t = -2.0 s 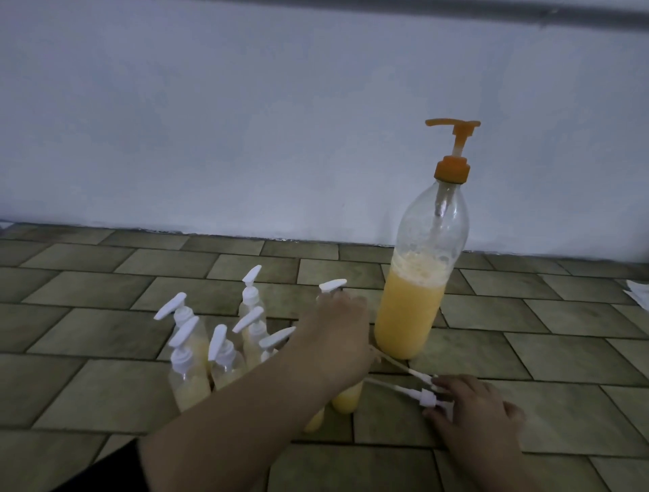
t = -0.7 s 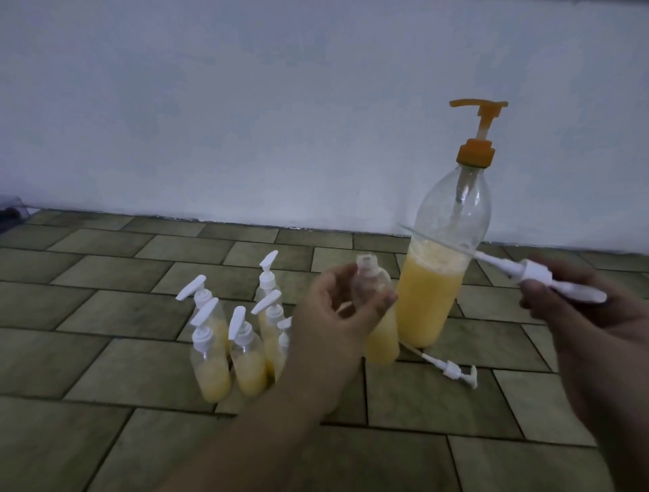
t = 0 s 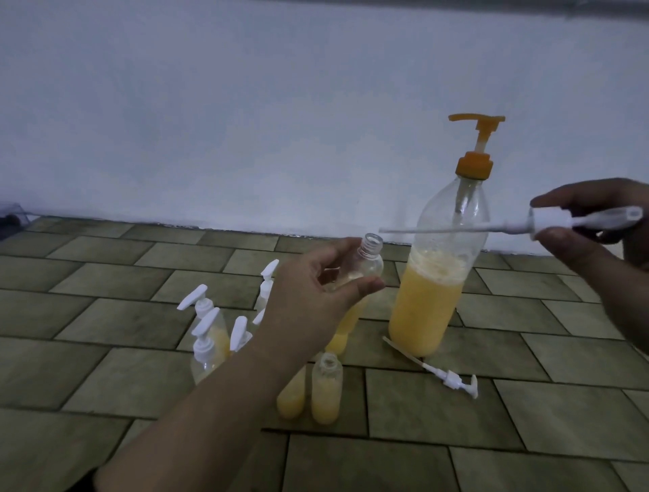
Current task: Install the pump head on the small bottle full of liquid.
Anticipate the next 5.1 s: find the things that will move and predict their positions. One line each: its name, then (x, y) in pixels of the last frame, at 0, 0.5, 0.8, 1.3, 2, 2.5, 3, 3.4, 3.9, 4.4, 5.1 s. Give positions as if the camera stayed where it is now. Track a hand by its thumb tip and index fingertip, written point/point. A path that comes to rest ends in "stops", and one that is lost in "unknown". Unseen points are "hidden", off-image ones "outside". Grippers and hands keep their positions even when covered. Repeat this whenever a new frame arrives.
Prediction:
white pump head with tube: (549, 222) (411, 195) (371, 222) (377, 229) (367, 233) (374, 231) (389, 238) (371, 292) (375, 294) stops
white pump head with tube: (452, 380) (452, 380) (452, 380) (452, 380) (452, 380) (452, 380) (452, 380) (452, 381) (452, 381) (452, 382) (476, 375)
small bottle of yellow liquid: hidden (365, 277) (355, 279) (363, 284) (355, 297) (349, 296) (362, 287) (360, 327) (364, 328) stops
small bottle of yellow liquid: (327, 390) (327, 390) (327, 390) (327, 390) (327, 390) (327, 390) (327, 390) hidden hidden hidden (357, 319)
left hand: (390, 283)/(373, 236) (393, 277)/(385, 242) (382, 272)/(373, 241) (383, 280)/(382, 254) (388, 278)/(379, 258) (391, 280)/(384, 251) (380, 302)/(348, 245) (355, 386)/(339, 326) unknown
right hand: (557, 226)/(542, 207) (394, 212)/(402, 197) (374, 212)/(373, 205) (370, 253)/(373, 234) (371, 238)/(370, 224) (371, 246)/(364, 224) (379, 247)/(382, 231) (368, 305)/(369, 289) (380, 306)/(388, 289) (442, 378)/(448, 362) (459, 375)/(469, 377)

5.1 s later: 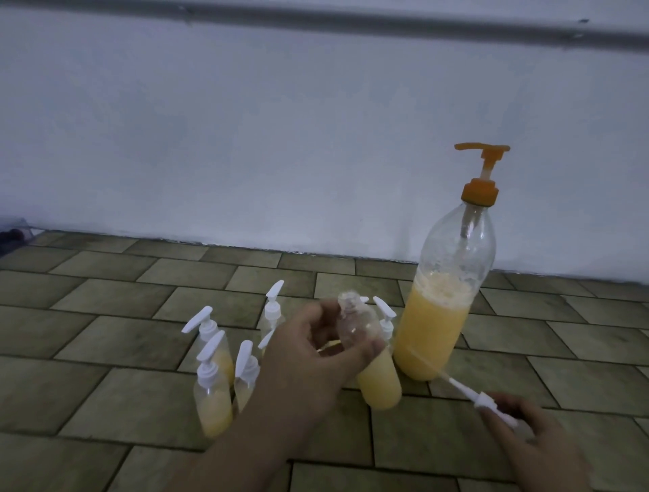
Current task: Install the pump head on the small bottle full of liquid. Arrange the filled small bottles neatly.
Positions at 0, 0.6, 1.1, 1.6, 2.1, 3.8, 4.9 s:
white pump head with tube: (486, 404) (519, 308) (470, 283) (369, 290) (370, 295) (410, 332) (387, 358)
small bottle of yellow liquid: (369, 352) (329, 334) (348, 351) (351, 358) (354, 363) (390, 374) (381, 396)
left hand: (388, 352)/(368, 308) (367, 335)/(344, 285) (383, 363)/(365, 303) (389, 345)/(372, 303) (392, 351)/(381, 315) (415, 367)/(416, 343) unknown
right hand: (467, 403)/(477, 405) (531, 312)/(517, 280) (488, 312)/(474, 293) (371, 292)/(359, 268) (367, 301)/(367, 279) (384, 335)/(402, 328) unknown

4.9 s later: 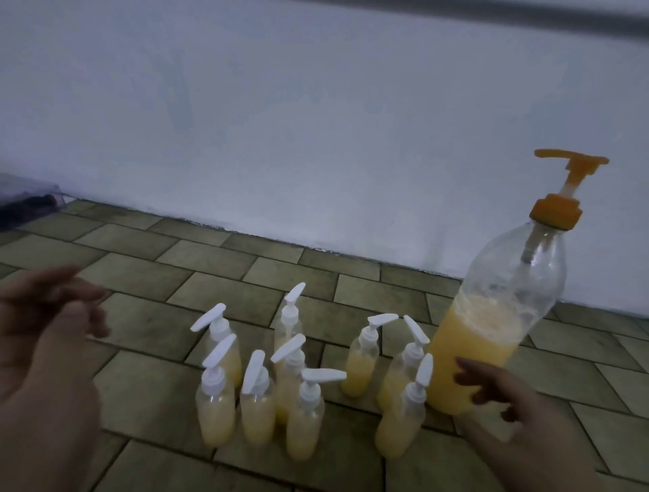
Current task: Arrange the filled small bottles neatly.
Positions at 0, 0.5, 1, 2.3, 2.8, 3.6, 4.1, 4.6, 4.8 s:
white pump head with tube: (414, 346) (414, 346) (414, 346) (414, 346) (404, 328) (391, 302) (348, 273) (341, 273) (341, 273)
small bottle of yellow liquid: (401, 382) (401, 382) (401, 382) (401, 382) (395, 365) (386, 338) (341, 306) (333, 305) (333, 305)
small bottle of yellow liquid: (227, 357) (247, 334) (261, 317) (276, 296) stops
small bottle of yellow liquid: (288, 336) (288, 336) (303, 312) (305, 301) stops
small bottle of yellow liquid: (217, 414) (217, 414) (217, 414) (217, 414) (222, 365) (229, 299) (250, 294) (248, 297) (244, 293)

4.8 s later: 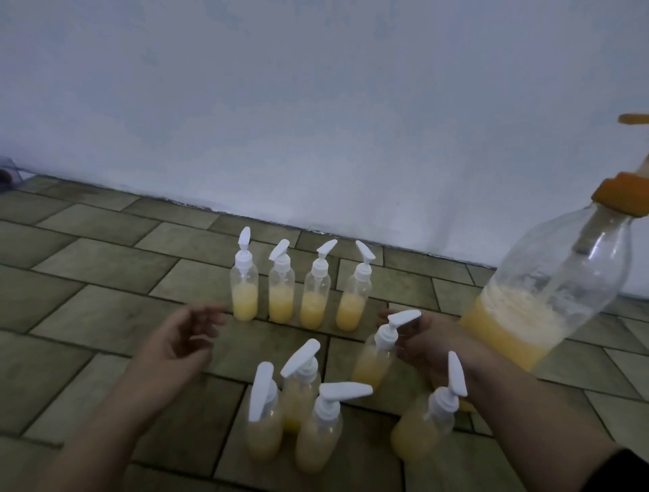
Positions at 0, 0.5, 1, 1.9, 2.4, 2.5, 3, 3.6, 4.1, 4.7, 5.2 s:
white pump head with tube: (446, 396) (446, 396) (446, 396) (446, 396) (446, 396) (446, 396) (446, 396) (446, 396) (446, 396) (444, 394) (347, 369)
small bottle of yellow liquid: (422, 430) (422, 430) (422, 430) (422, 430) (422, 430) (422, 430) (422, 430) (422, 430) (422, 430) (422, 428) (329, 393)
small bottle of yellow liquid: (265, 426) (262, 424) (214, 335) (232, 314) (230, 320) stops
small bottle of yellow liquid: (373, 362) (370, 356) (351, 307) (279, 327) stops
small bottle of yellow liquid: (299, 398) (299, 398) (299, 398) (299, 398) (299, 398) (299, 398) (300, 394) (317, 347) (319, 333) (320, 340) (320, 340)
small bottle of yellow liquid: (318, 439) (318, 439) (318, 439) (318, 439) (318, 439) (318, 439) (319, 436) (365, 357) (362, 339) (374, 358) (374, 358)
left hand: (210, 348)/(225, 309) (260, 474)/(266, 382) (231, 349)/(225, 320) (247, 329)/(234, 299) (205, 337)/(200, 322) (240, 386)/(236, 361) (298, 411)/(299, 366) (330, 352)/(312, 317) (334, 345)/(300, 305) (258, 417)/(262, 384) (170, 425)/(167, 382)
right hand: (401, 360)/(378, 324) (373, 348)/(357, 327) (353, 287)/(343, 273) (270, 327)/(276, 298) (356, 279)/(349, 240) (412, 289)/(401, 235) (290, 457)/(332, 381) (346, 359)/(367, 333) (345, 353)/(377, 322) (394, 437)/(450, 397) (299, 391)/(323, 361)

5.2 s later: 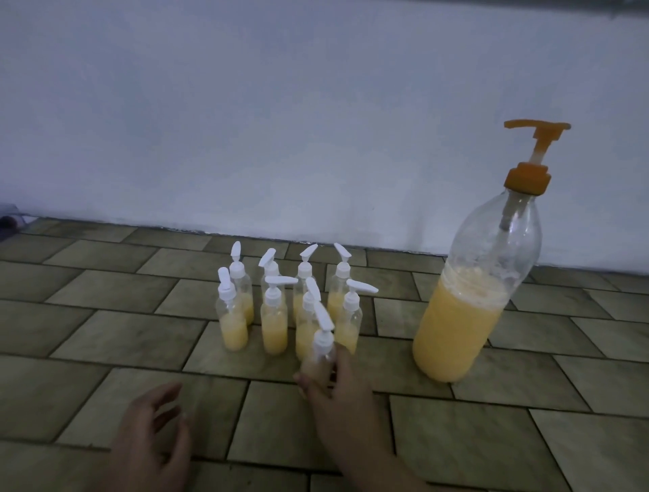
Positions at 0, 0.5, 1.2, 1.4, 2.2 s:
white pump head with tube: (323, 337) (300, 335) hidden hidden hidden
small bottle of yellow liquid: (318, 371) (299, 374) stops
large bottle with orange pump: (477, 286) (477, 286) (476, 284) (458, 281) (423, 271)
left hand: (185, 413)/(179, 381) (259, 303)/(243, 261) (498, 305)/(456, 252) (474, 301)/(439, 251) (433, 298)/(406, 245)
right hand: (294, 374)/(312, 347) (397, 391)/(427, 365) (434, 356)/(470, 316) (420, 354)/(456, 312) (393, 345)/(430, 303)

